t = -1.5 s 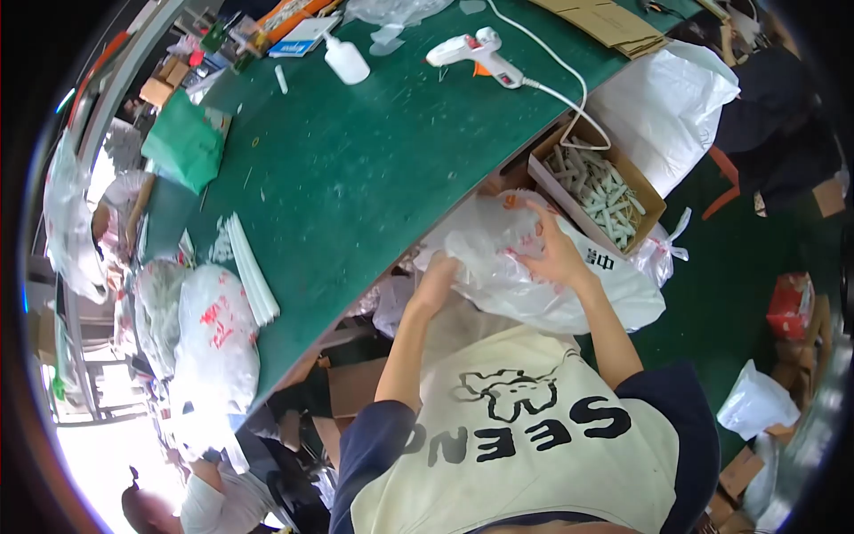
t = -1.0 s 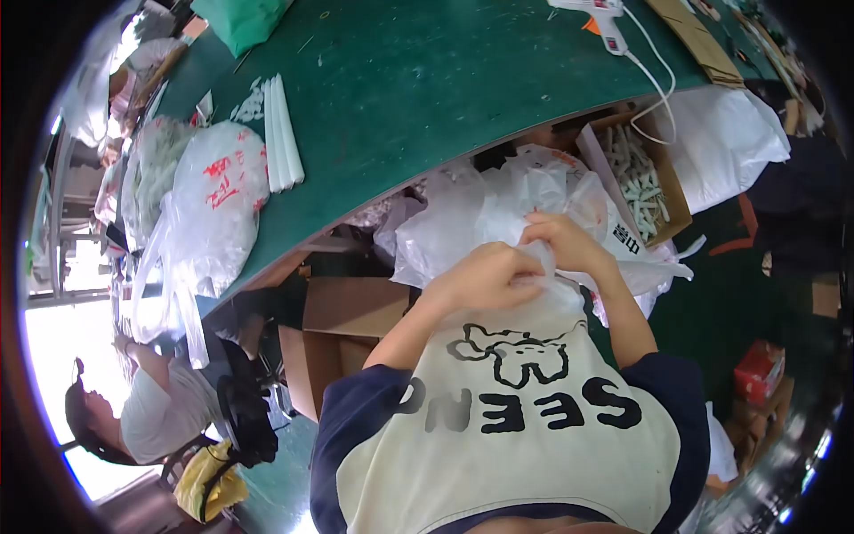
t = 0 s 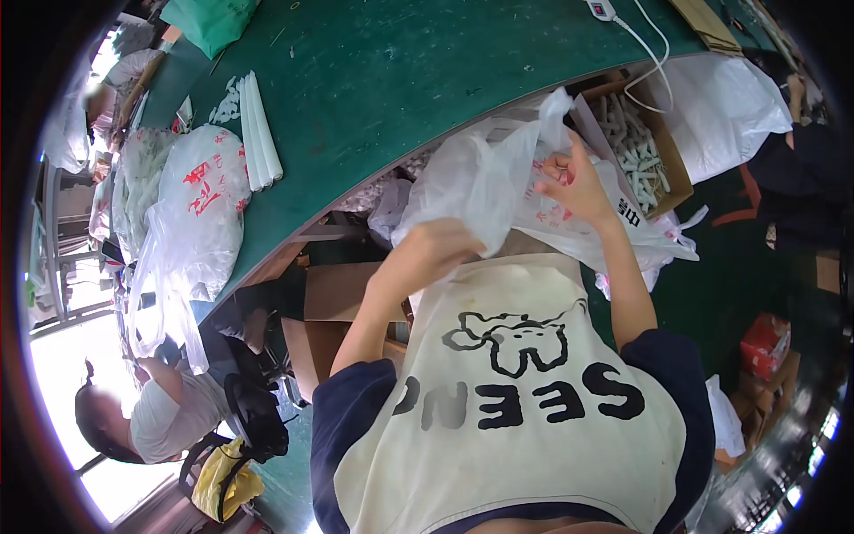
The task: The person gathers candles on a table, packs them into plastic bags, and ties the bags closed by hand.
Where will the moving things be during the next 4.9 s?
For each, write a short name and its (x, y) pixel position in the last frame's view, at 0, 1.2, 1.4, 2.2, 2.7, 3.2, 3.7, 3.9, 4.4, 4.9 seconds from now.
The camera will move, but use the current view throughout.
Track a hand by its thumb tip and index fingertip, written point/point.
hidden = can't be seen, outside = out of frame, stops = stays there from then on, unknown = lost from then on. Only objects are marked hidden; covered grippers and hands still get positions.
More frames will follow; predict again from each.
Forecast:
plain translucent white plastic bag: (478, 180) (493, 193) (490, 194) (514, 199) (509, 199) (506, 193) (493, 196) (500, 195) stops
thin clear plastic bag with red print: (554, 194) (574, 222) (577, 224) (604, 248) (598, 252) (595, 246) (595, 248) (593, 244) (598, 252) (597, 241)
left hand: (464, 251)/(478, 245) (436, 169)/(416, 167) (454, 188)/(443, 192) (468, 171)/(464, 157) (464, 185)/(460, 166) (444, 201)/(446, 185) (461, 177)/(463, 166) (473, 178)/(475, 169) (468, 198)/(466, 191) (437, 202)/(439, 196)
right hand: (532, 190)/(546, 133) (559, 198)/(566, 188) (564, 198)/(573, 189) (616, 210)/(617, 197) (622, 194)/(626, 184) (625, 178)/(631, 169) (608, 179)/(614, 171) (604, 189)/(608, 181) (610, 188)/(614, 180) (620, 182)/(623, 169)

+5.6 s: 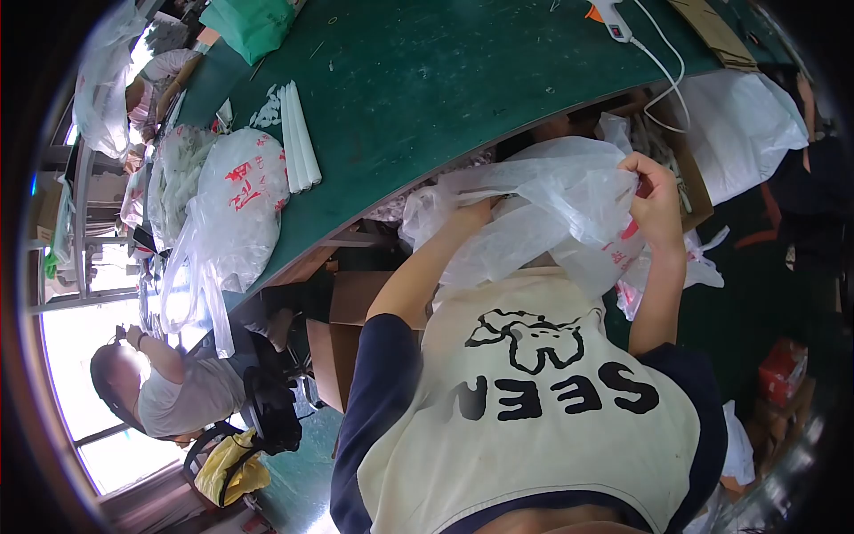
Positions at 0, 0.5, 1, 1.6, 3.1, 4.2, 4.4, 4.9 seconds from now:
plain translucent white plastic bag: (534, 207) (534, 204) (525, 207) (489, 212) (501, 200) (519, 189) (481, 198) hidden
thin clear plastic bag with red print: (604, 254) (605, 252) (608, 253) (607, 245) (603, 246) (636, 229) (647, 210) (633, 239)
bunch of thin blue strips: hidden hidden hidden (197, 200) (257, 89) stops
right hand: (612, 191)/(620, 184) (612, 191)/(620, 181) (620, 188)/(626, 180) (625, 181)/(630, 175) (608, 186)/(613, 180) (644, 212)/(643, 193) (663, 189)/(663, 178) (635, 203)/(631, 193)

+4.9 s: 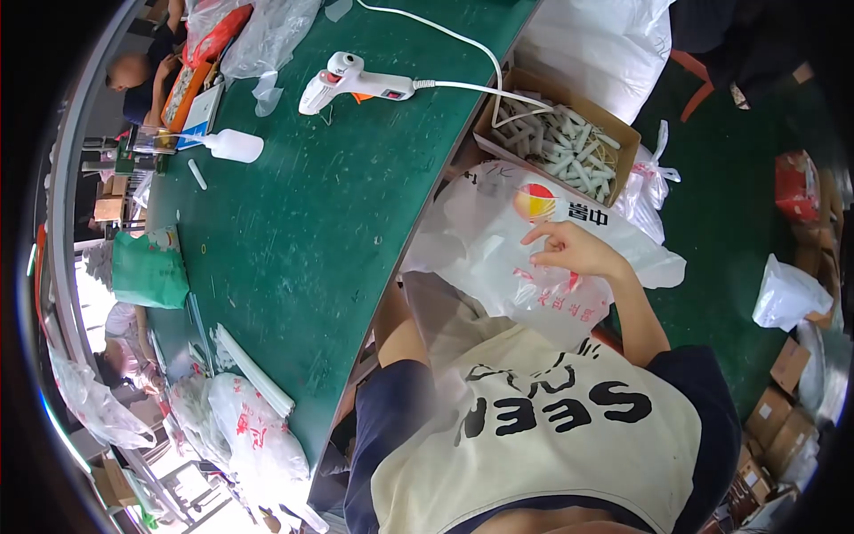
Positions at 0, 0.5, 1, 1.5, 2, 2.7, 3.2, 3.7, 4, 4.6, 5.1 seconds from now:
thin clear plastic bag with red print: (554, 294) (556, 280) (557, 296) (562, 295) (556, 305) (471, 354) (390, 410) (361, 364) (379, 351) (372, 347) (396, 400)
bunch of white taper candles: (254, 372) (254, 372) (254, 372) (254, 372) (254, 372) (254, 372) (252, 370) (255, 351) (277, 384) (445, 348) (464, 361)
left hand: (394, 199)/(389, 184) (411, 167)/(407, 155) (414, 161)/(410, 150) (415, 157)/(412, 147) (406, 166)/(403, 156) (330, 404)/(323, 391) (262, 370)/(250, 378) (260, 362)/(252, 362) (307, 404)/(305, 397) (449, 398)/(425, 379) (368, 376)/(342, 348)
right hand: (536, 257)/(528, 245) (537, 243)/(531, 237) (536, 276)/(529, 261) (542, 268)/(537, 256) (534, 276)/(529, 264) (474, 343)/(454, 322) (417, 386)/(406, 388) (415, 366)/(400, 350) (428, 371)/(408, 356) (427, 353)/(432, 351) (456, 394)/(466, 383)

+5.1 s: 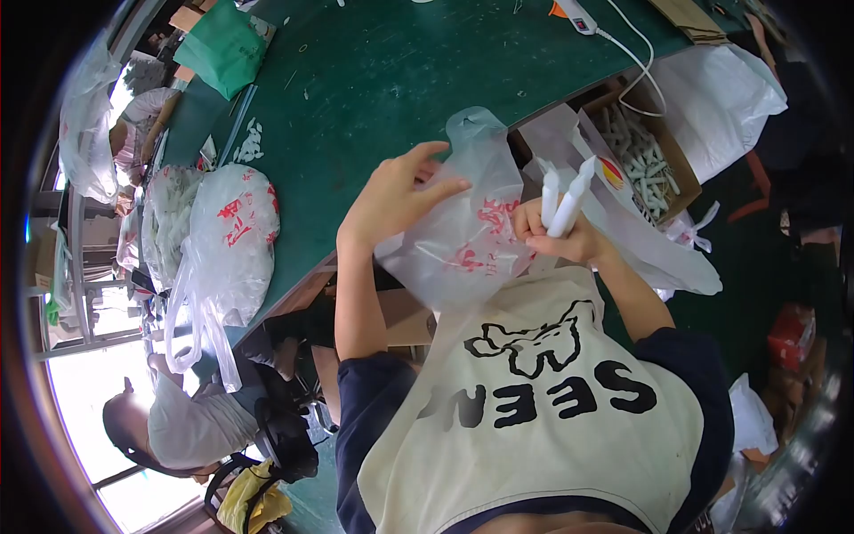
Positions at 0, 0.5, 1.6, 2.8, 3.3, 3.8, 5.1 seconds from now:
thin clear plastic bag with red print: (463, 227) (480, 246) (492, 216) (470, 211) (469, 197) (483, 198) (503, 192)
bunch of white taper candles: (560, 214) (568, 181) (615, 167) (558, 166) (562, 169) (571, 152) (569, 145)
small clear plastic scrap: hidden hidden hidden hidden (392, 42) (434, 33) outside
left hand: (458, 182)/(439, 151) (450, 221)/(453, 221) (456, 231)/(474, 213) (448, 154)/(467, 138) (353, 74)/(367, 64) (411, 33)/(413, 36) (483, 73)/(470, 69)
right hand: (531, 248)/(547, 240) (543, 177)/(553, 182) (567, 195)/(599, 180) (530, 203)/(528, 182) (541, 202)/(538, 178) (537, 191)/(559, 183) (547, 177)/(560, 172)

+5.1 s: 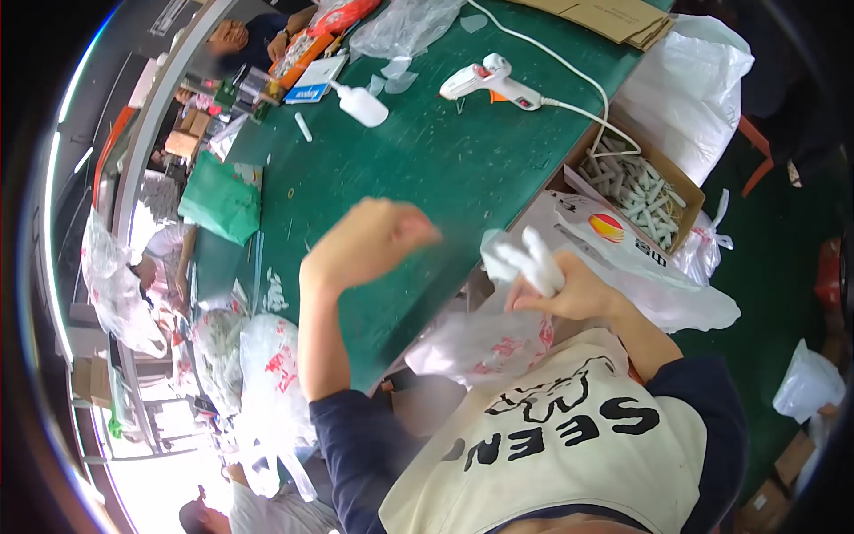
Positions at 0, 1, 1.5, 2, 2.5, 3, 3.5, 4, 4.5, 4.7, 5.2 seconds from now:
thin clear plastic bag with red print: (483, 336) (468, 326) (465, 348) (470, 345) (507, 363) (497, 363) (493, 369) (492, 367) (491, 356) (493, 355) (498, 361)
bunch of white taper candles: (536, 267) (546, 290) (530, 300) (552, 285) (546, 291) stops
left hand: (433, 238)/(425, 225) (442, 360)/(444, 367) (501, 367)/(496, 366) (511, 364)/(502, 355) (499, 338)/(493, 326) (486, 327)/(487, 323) (502, 333)/(492, 320) (482, 329)/(473, 322) (473, 327)/(476, 322) (477, 330)/(481, 324) (482, 332)/(484, 328)
right hand: (521, 309)/(532, 299) (511, 304)/(530, 301) (502, 336)/(515, 320) (518, 306)/(538, 297) (509, 315)/(518, 309) (513, 316)/(521, 310) (510, 331)/(516, 318) (515, 322)/(532, 306) (513, 321)/(528, 313) stops

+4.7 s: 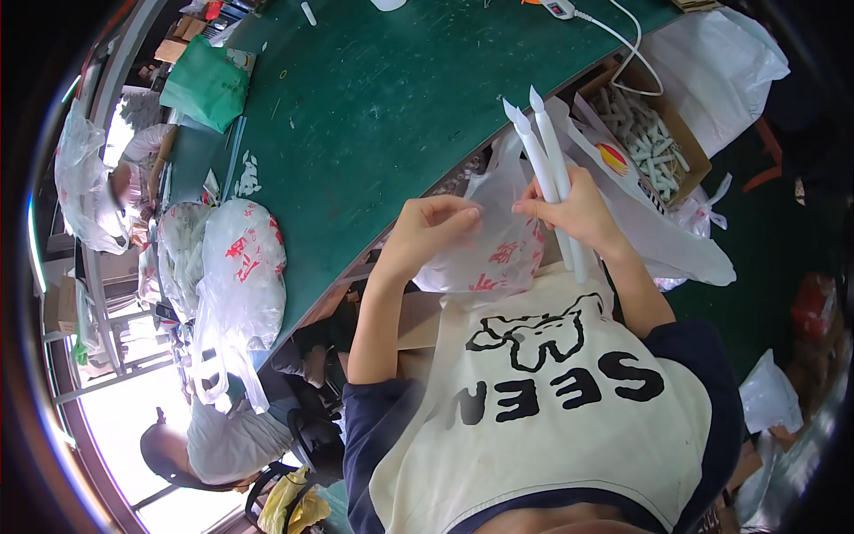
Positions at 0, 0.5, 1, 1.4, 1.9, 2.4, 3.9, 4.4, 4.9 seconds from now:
thin clear plastic bag with red print: (487, 247) (491, 255) (492, 259) (497, 255) (494, 260) (480, 243) (471, 242) (478, 240) (463, 225)
bunch of white taper candles: (555, 184) (554, 187) (553, 188) (552, 190) (540, 198) (560, 194) (554, 211) (537, 246) (544, 247)
left hand: (473, 214)/(477, 211) (477, 218)/(480, 216) (493, 232)/(488, 229) (507, 231)/(485, 230) (505, 244)/(492, 241) (429, 215)/(439, 214) (427, 227)/(425, 224) (457, 220)/(459, 219) (538, 266)/(543, 251)
right hand: (518, 209)/(535, 204) (519, 210)/(534, 207) (519, 215)/(532, 209) (519, 217)/(528, 208) (514, 233)/(527, 219) (538, 226)/(551, 210) (538, 248)/(532, 224) (521, 261)/(528, 238) (514, 222)/(509, 218)

